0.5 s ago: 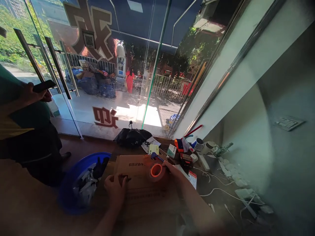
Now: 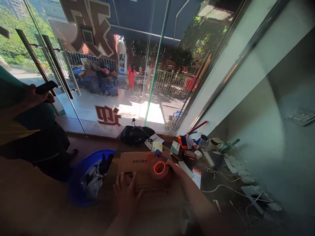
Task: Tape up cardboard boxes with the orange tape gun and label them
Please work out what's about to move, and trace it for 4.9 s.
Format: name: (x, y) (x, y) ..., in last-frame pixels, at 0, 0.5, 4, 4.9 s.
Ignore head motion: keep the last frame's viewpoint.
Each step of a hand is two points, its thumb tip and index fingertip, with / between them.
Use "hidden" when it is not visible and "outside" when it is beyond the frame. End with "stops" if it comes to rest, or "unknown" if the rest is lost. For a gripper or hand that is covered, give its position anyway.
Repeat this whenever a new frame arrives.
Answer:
orange and blue tape gun: (158, 165) (155, 165) (162, 176) (156, 187)
left hand: (139, 188)/(134, 174) (141, 207)/(140, 177) (136, 186)/(137, 172) (136, 209)/(143, 203)

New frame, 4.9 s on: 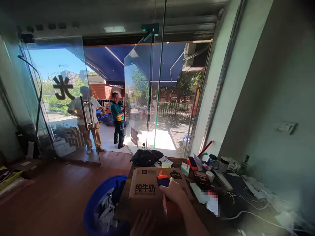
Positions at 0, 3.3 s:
left hand: (150, 230)/(157, 221) (152, 206)/(153, 194)
right hand: (163, 189)/(168, 184) (165, 176)/(168, 178)

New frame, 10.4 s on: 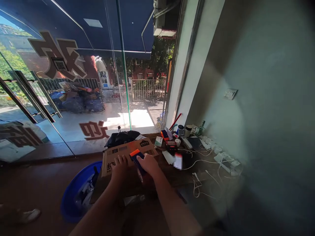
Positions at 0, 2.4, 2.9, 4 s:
orange and blue tape gun: (139, 163) (146, 174) (128, 179) (127, 157)
brown cardboard box: (127, 164) (125, 168) (120, 164) (127, 162)
left hand: (127, 165)/(123, 156) (116, 166)/(114, 165) (115, 173)/(117, 178) (112, 175)/(106, 167)
right hand: (138, 157)/(142, 161) (144, 168)/(148, 159) (130, 181)/(131, 179) (127, 151)/(133, 154)

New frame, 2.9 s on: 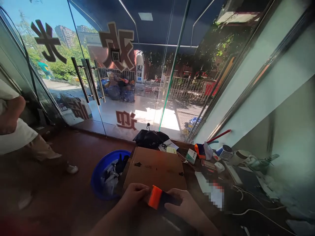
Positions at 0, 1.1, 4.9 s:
orange and blue tape gun: (162, 201) (159, 166) hidden
left hand: (150, 188)/(149, 191) (138, 176)/(133, 163) (141, 152)/(138, 150)
right hand: (165, 206)/(164, 200) (161, 160)/(165, 164) unknown

